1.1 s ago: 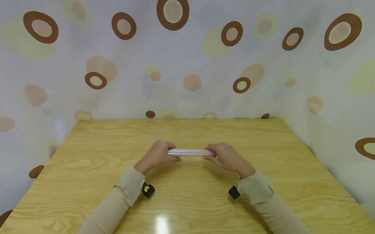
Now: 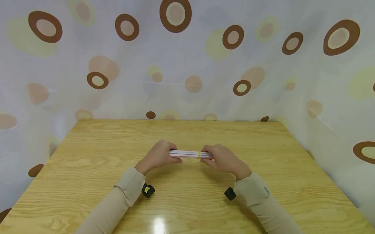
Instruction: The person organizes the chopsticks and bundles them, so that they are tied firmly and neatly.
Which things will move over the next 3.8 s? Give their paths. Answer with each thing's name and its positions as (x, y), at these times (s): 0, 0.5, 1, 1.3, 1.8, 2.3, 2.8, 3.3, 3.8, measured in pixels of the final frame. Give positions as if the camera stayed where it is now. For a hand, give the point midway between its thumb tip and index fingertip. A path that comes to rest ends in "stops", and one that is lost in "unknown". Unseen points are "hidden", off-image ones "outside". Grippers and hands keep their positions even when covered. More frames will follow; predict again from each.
bundle of white chopsticks: (197, 155) (198, 155) (196, 156) (196, 154) (196, 154) (195, 153) (189, 152) (186, 151) (185, 154)
yellow rubber band: (199, 155) (200, 155) (196, 154) (193, 154) (194, 155) (190, 153) (186, 152) (181, 151) (181, 154)
left hand: (184, 158) (185, 158) (186, 157) (184, 157) (186, 158) (183, 156) (179, 156) (174, 155) (174, 158)
right hand: (204, 157) (200, 156) (190, 156) (193, 154) (191, 152) (193, 151) (202, 153) (208, 152) (208, 153)

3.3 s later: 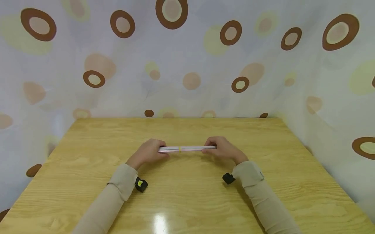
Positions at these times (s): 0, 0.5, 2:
left hand: (173, 153) (172, 157) (163, 153)

